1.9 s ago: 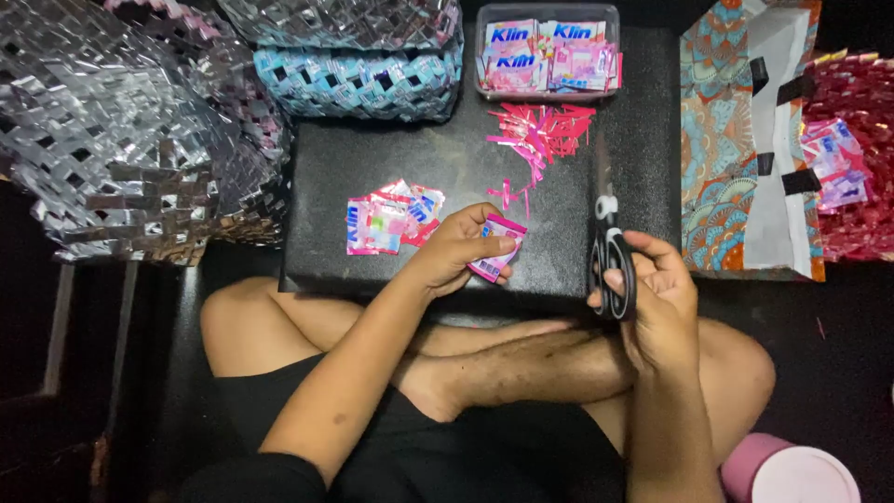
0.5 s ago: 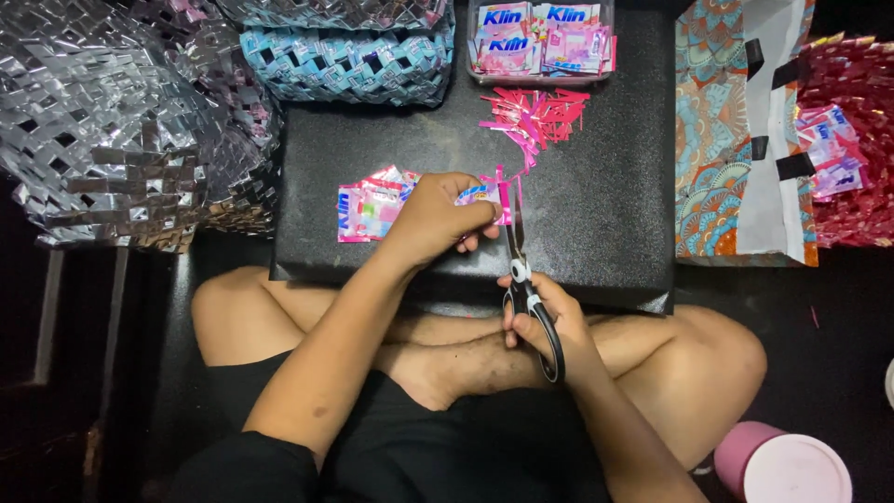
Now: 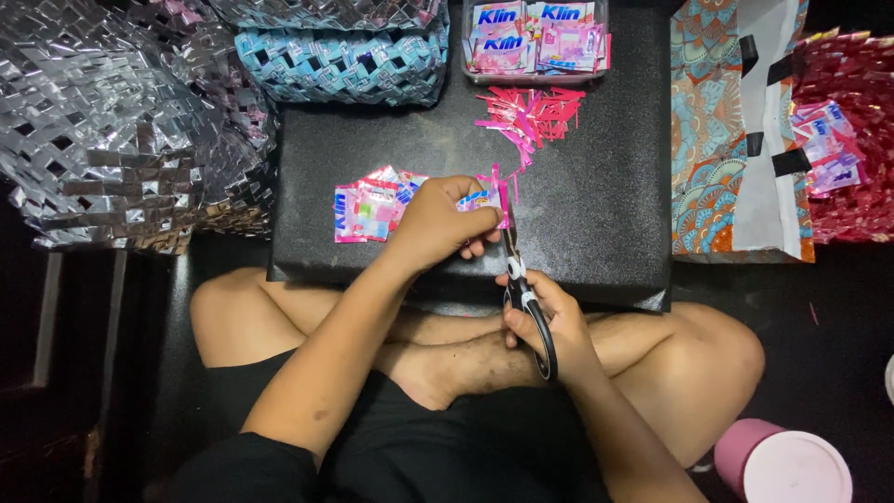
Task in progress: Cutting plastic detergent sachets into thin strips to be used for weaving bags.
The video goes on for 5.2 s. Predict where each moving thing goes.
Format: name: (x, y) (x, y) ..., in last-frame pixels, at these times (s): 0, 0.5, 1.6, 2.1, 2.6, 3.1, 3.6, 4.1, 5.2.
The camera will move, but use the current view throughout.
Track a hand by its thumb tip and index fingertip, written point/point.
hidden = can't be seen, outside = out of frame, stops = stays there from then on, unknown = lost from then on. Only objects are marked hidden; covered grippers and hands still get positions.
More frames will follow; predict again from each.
black and white scissors: (518, 278) (517, 276) (517, 277) (527, 271) (554, 258) (533, 269) (525, 273) (519, 276) (518, 273)
pink and purple detergent sachet: (481, 204) (479, 208) (477, 206) (480, 211) (490, 228) (485, 213) (484, 207) stops
left hand: (492, 219)/(486, 219) (494, 222)/(489, 224) (493, 223)/(485, 224) (494, 212)/(492, 213) (481, 223)/(469, 204) (482, 211)/(476, 202) (499, 217)/(482, 197) stops
right hand: (507, 313)/(499, 280) (505, 309)/(498, 281) (503, 310)/(500, 286) (509, 302)/(509, 279) (538, 279)/(534, 266) (516, 299)/(513, 272) (509, 303)/(507, 277) (505, 307)/(501, 280) (505, 303)/(502, 283)

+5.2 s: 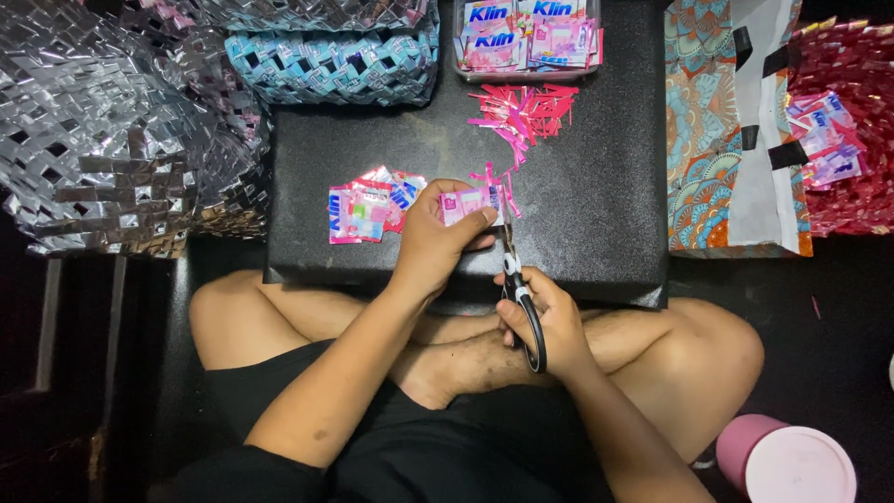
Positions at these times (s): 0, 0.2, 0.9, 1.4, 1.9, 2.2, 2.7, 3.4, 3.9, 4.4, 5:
black and white scissors: (513, 274) (512, 274) (514, 275) (518, 269) (596, 237) (610, 230) (603, 220) stops
pink and purple detergent sachet: (471, 205) (470, 206) (473, 205) (476, 207) (465, 216) (463, 221) (467, 227) (567, 43) (553, 39) stops
pink sachet with blue and green print: (365, 214) (365, 214) (365, 214) (365, 214) (365, 214) (365, 214) (365, 214) (365, 214) (365, 214) (364, 198) (411, 209)
left hand: (490, 215)/(472, 196) (490, 215)/(472, 195) (491, 215)/(473, 196) (494, 217)/(476, 197) (476, 231)/(471, 210) (472, 238)/(468, 207) (459, 241)/(458, 206) (453, 258)/(454, 217) (401, 251)/(400, 237) (340, 204)/(319, 176) (402, 233)/(393, 197)
right hand: (500, 305)/(498, 285) (500, 303)/(498, 285) (501, 303)/(499, 288) (500, 297)/(501, 281) (567, 263)/(611, 248) (598, 260)/(628, 245) (488, 242)/(494, 234) (600, 48)/(606, 42) (379, 198)/(384, 170) (383, 201)/(396, 193) (433, 220)/(444, 221)

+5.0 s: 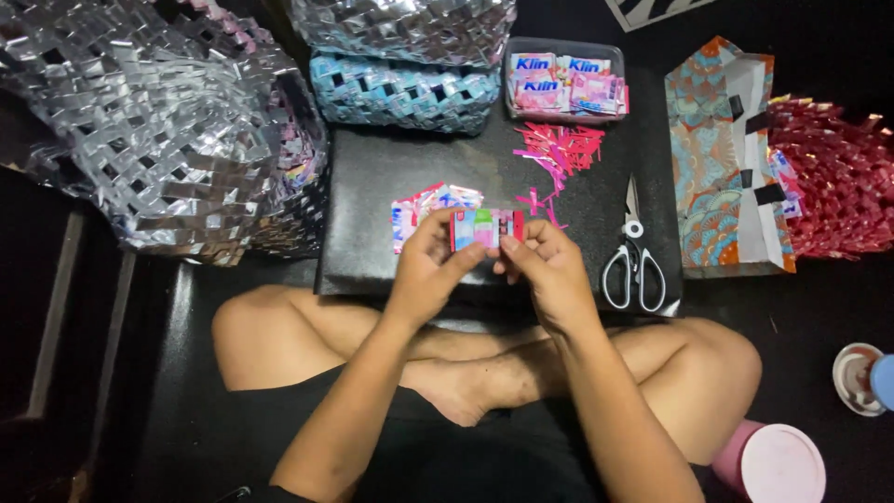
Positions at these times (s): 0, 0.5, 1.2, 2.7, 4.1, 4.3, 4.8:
black and white scissors: (633, 245) (633, 249) (597, 247) (552, 283) (573, 269) (571, 269) (553, 283)
pink sachet with blue and green print: (486, 229) (518, 237) (533, 224) (524, 218) (509, 213) (516, 216) (501, 212)
left hand: (490, 249)/(475, 217) (520, 236)/(513, 232) (553, 225)/(526, 216) (546, 216)/(517, 204) (527, 216)/(522, 217) (525, 220)/(509, 216) (521, 209)/(507, 207)
right hand: (508, 240)/(513, 241) (620, 284)/(651, 262) (576, 313)/(586, 256) (558, 309)/(542, 290) (570, 291)/(563, 275) (569, 290)/(562, 276) (559, 309)/(543, 285)

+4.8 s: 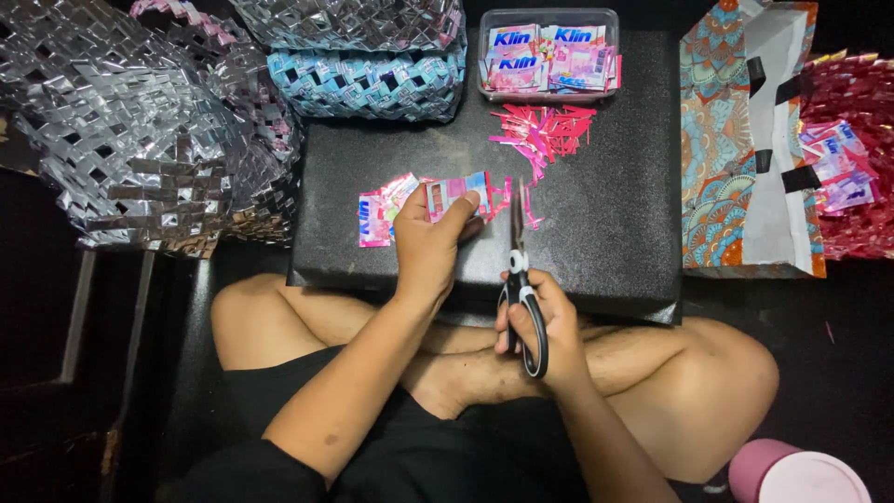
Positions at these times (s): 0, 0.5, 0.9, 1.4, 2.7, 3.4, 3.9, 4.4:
black and white scissors: (518, 274) (508, 277) (506, 277) (506, 278) (511, 276) (517, 270) (623, 234) (609, 235)
pink sachet with blue and green print: (458, 197) (465, 200) (462, 198) (470, 203) (475, 207) (477, 210) (476, 212) (480, 250)
left hand: (473, 194)/(461, 192) (482, 200)/(465, 196) (476, 197)/(460, 195) (483, 203)/(469, 201) (492, 208)/(477, 203) (493, 214)/(480, 209) (486, 222)/(475, 200) (475, 247)/(476, 237)
right hand: (513, 303)/(507, 276) (503, 309)/(496, 283) (501, 309)/(493, 285) (502, 307)/(495, 285) (505, 303)/(500, 286) (507, 298)/(507, 281) (605, 263)/(635, 250) (525, 257)/(536, 230)

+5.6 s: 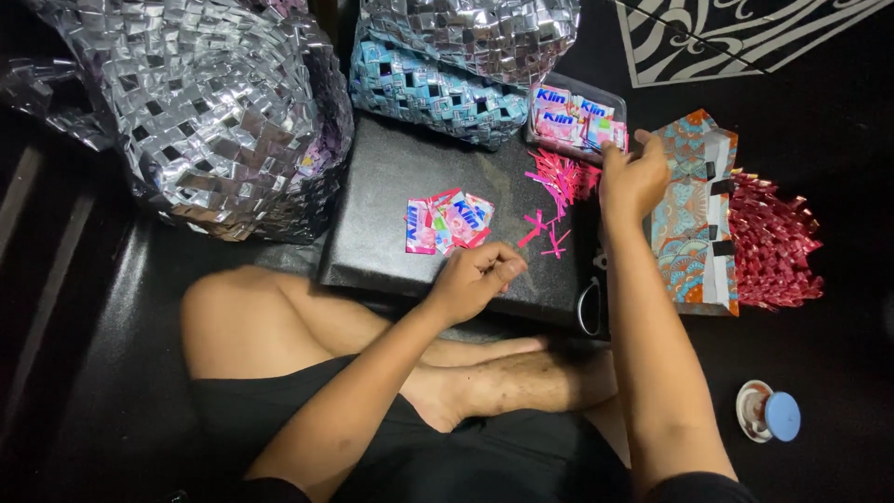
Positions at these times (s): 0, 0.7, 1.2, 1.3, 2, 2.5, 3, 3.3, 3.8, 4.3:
black and white scissors: (599, 272) (599, 272) (599, 272) (599, 272) (599, 272) (601, 273) (601, 290) (589, 296) (564, 300) (548, 305)
pink sachet with blue Klin logo: (469, 215) (469, 215) (466, 217) (468, 217) (469, 200) (527, 239) (535, 236) (533, 238) stops
left hand: (519, 261)/(520, 272) (491, 248)/(493, 251) (465, 240)/(448, 206) (463, 242)/(448, 212) (481, 221)/(451, 187) (551, 241)/(543, 235) (562, 247)/(545, 226) (560, 249)/(545, 234) (557, 253)/(544, 230) (553, 253)/(540, 230)
right hand: (606, 148)/(635, 139) (471, 233)/(477, 200) (473, 256)/(493, 211) (473, 257)/(494, 211) (472, 260)/(493, 210) (597, 295)/(629, 275) (587, 316)/(618, 286) (575, 323)/(607, 286) (562, 333)/(568, 303) (557, 324)/(545, 306)

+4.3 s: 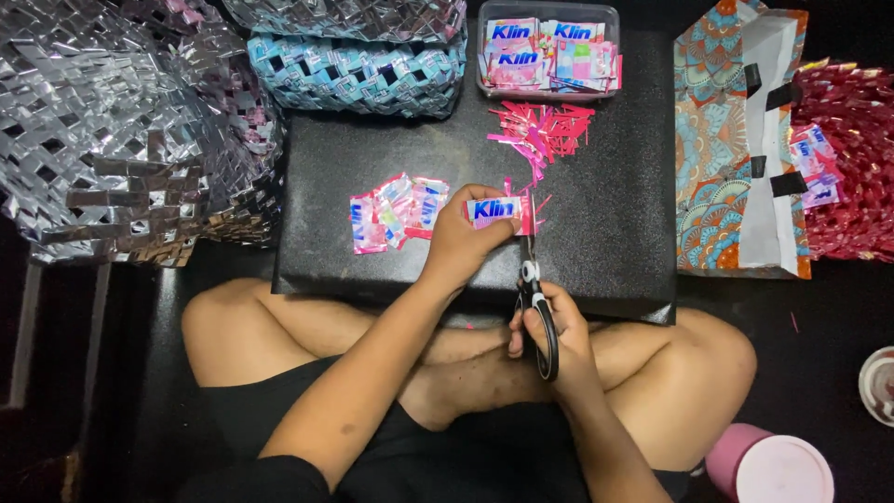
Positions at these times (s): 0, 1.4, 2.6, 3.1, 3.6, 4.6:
black and white scissors: (531, 284) (525, 282) (551, 272) (542, 280) (530, 283) (522, 286)
left hand: (515, 228)/(503, 200) (516, 228)/(503, 200) (518, 232)/(500, 203) (487, 201)/(489, 209) (501, 213)/(480, 203) (509, 220)/(487, 201)
right hand: (530, 310)/(524, 287) (520, 310)/(521, 288) (539, 299)/(545, 282) (533, 307)/(533, 283) (526, 313)/(522, 288) (518, 312)/(512, 290)

